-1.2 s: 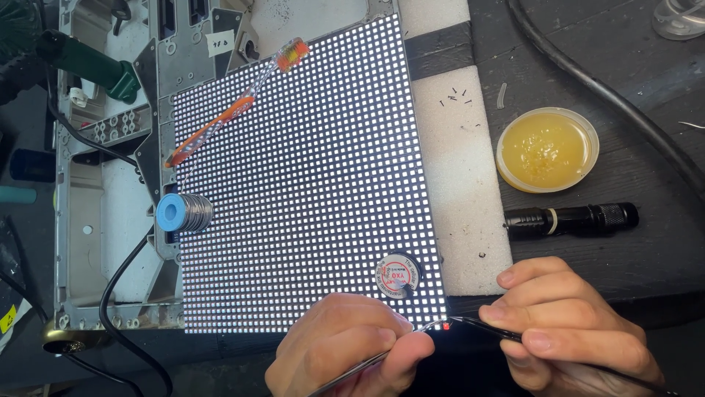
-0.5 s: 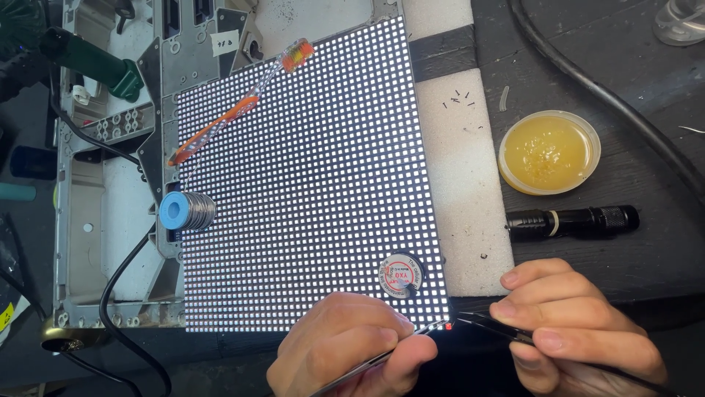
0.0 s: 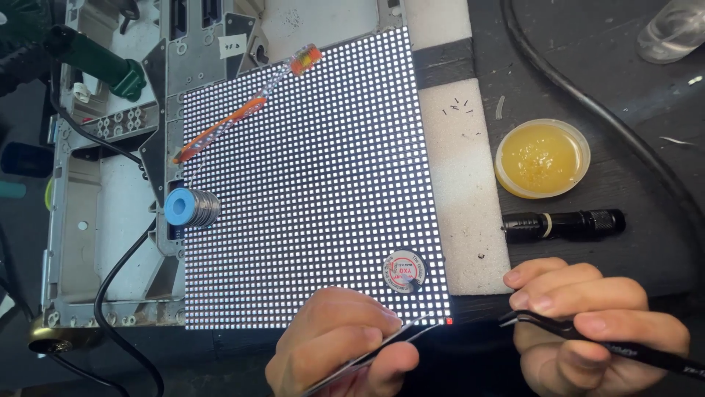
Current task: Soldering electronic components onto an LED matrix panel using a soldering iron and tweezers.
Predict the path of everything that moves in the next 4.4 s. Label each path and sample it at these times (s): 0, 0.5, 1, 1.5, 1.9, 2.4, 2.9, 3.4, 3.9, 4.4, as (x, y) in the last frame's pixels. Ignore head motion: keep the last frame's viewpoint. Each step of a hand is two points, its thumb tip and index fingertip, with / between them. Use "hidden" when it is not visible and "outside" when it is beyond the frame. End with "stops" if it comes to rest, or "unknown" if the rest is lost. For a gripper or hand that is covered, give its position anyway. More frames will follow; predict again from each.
silver tweezers: (369, 356) (353, 372) (367, 363) (362, 360) (364, 359) (369, 360) (367, 361) (360, 369) (247, 313) (260, 274)
black curved tweezers: (611, 345) (585, 345) (561, 341) (549, 337) (552, 337) (555, 338) (554, 338) (561, 340) outside outside
left hand: (409, 352)/(372, 336) (427, 346)/(384, 344) (426, 337)/(390, 339) (414, 343)/(381, 336) (418, 337)/(384, 336) (423, 337)/(388, 337) (419, 343)/(386, 336) (401, 373)/(366, 350) (268, 314)/(267, 277) (270, 292)/(269, 249)
right hand: (598, 356)/(598, 327) (539, 341)/(549, 321) (517, 338)/(534, 320) (507, 335)/(524, 319) (510, 331)/(531, 320) (514, 331)/(534, 321) (512, 332)/(533, 321) (532, 339)/(549, 319) outside outside

